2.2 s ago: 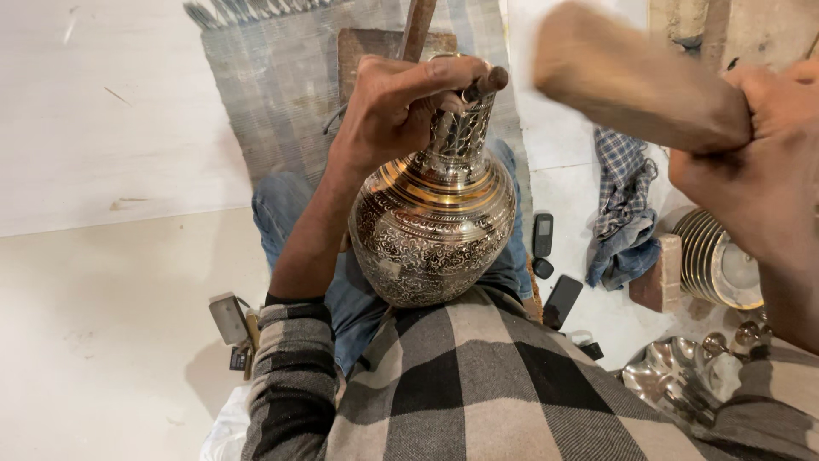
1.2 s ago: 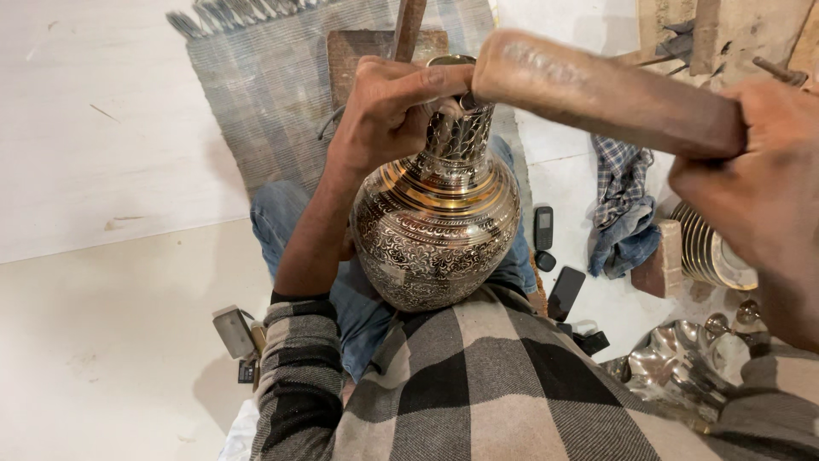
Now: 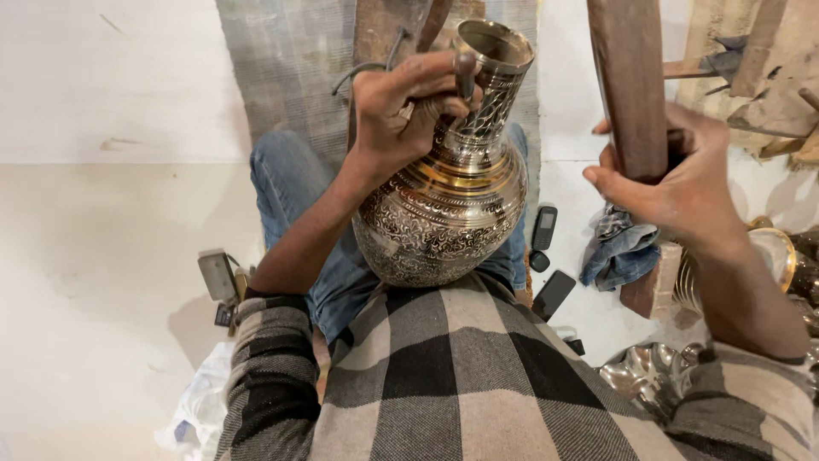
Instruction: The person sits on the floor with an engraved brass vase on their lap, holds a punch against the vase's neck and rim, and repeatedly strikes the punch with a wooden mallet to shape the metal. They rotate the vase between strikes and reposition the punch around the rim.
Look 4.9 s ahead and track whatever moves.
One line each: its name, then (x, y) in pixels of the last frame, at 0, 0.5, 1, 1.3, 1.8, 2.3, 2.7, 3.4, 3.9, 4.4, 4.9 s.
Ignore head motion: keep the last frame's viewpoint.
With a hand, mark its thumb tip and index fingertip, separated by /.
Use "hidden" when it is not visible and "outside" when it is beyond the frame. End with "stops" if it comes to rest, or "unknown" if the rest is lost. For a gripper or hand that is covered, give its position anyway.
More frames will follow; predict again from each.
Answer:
metal punch: (465, 74) (465, 73) (469, 63) (470, 66) (477, 63) (482, 57) (483, 60) (480, 66) (473, 64) (475, 70) (475, 63)
wooden mallet stick: (630, 77) (564, 37) (578, 34) (549, 34) (592, 31) (641, 24) (574, 24) (542, 25) (577, 20) (508, 25) (558, 7)
left hand: (464, 94)/(464, 57) (460, 82)/(460, 42) (457, 76)/(465, 42) (463, 77)/(465, 37) (458, 73)/(474, 43) (463, 76)/(476, 38) (451, 76)/(476, 38) (457, 76)/(479, 45) (458, 76)/(470, 41) (457, 80)/(469, 38) (462, 77)/(476, 38)
right hand: (589, 164)/(600, 131) (636, 104)/(628, 56) (632, 135)/(634, 70) (641, 146)/(643, 81) (628, 123)/(648, 60) (627, 123)/(644, 51) (626, 117)/(643, 47) (631, 124)/(657, 54) (619, 129)/(639, 51) (646, 119)/(664, 56) (592, 109)/(605, 43)

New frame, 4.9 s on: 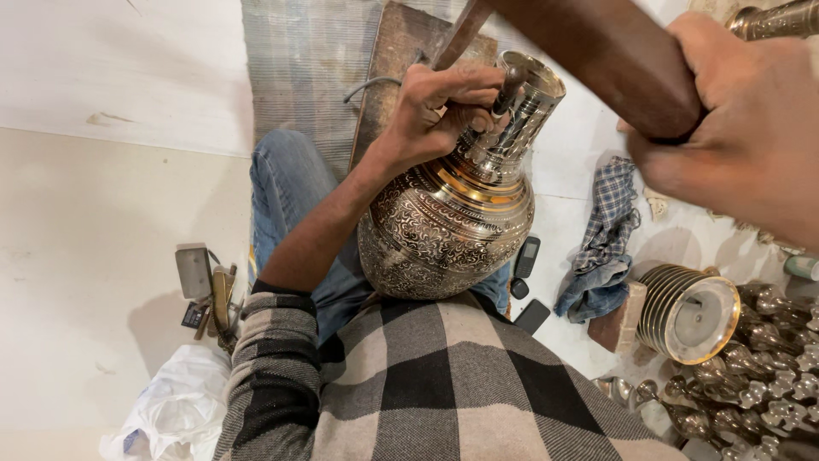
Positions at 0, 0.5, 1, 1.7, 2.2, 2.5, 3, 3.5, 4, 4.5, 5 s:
metal punch: (507, 92) (505, 95) (501, 95) (504, 97) (499, 107) (501, 101) (507, 91) (506, 86) (505, 89) (495, 69) (497, 86)
wooden mallet stick: (601, 54) (564, 63) (568, 59) (590, 56) (530, 69) (542, 60) (625, 52) (633, 47) (566, 52) (597, 87) (586, 64)
left hand: (490, 103)/(515, 70) (486, 97)/(514, 71) (493, 99)/(515, 80) (483, 102)/(511, 80) (486, 94)/(513, 80) (482, 93)/(512, 88) (484, 94)/(508, 79) (483, 95)/(505, 72) (478, 93)/(504, 77) (493, 106)/(507, 58) (491, 100)/(507, 70)
right hand: (620, 145)/(637, 91) (653, 157)/(664, 103) (642, 159)/(655, 102) (649, 166)/(668, 106) (658, 168)/(681, 114) (655, 166)/(673, 109) (640, 159)/(660, 102) (654, 159)/(671, 100) (637, 134)/(643, 78) (600, 178)/(625, 130) (623, 133)/(609, 73)

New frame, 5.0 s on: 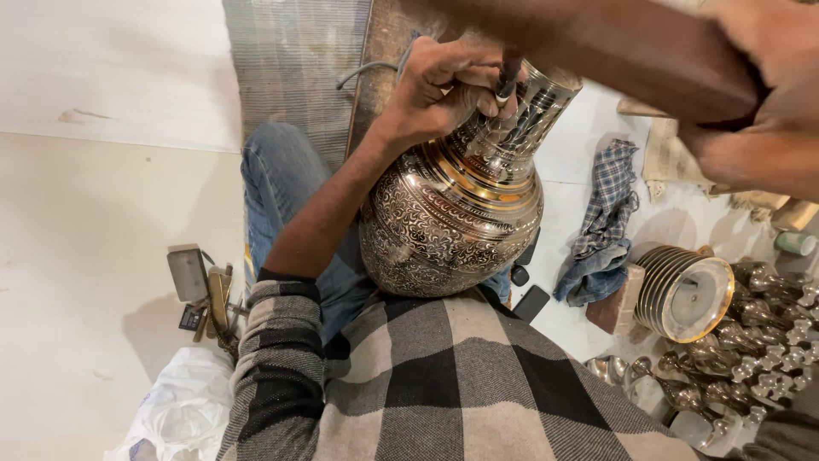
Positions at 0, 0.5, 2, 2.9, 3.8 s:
metal punch: (508, 74) (509, 70) (514, 63) (504, 38) (557, 114)
wooden mallet stick: (608, 51) (589, 31) (698, 16) (626, 33) (658, 135)
left hand: (499, 89)/(520, 58) (505, 87)/(521, 66) (505, 78)/(527, 54) (490, 58)/(514, 39) (493, 103)/(557, 93)
right hand: (646, 125)/(633, 61) (684, 122)/(667, 35) (684, 120)/(688, 60) (686, 141)/(710, 86) (596, 194)/(615, 192)

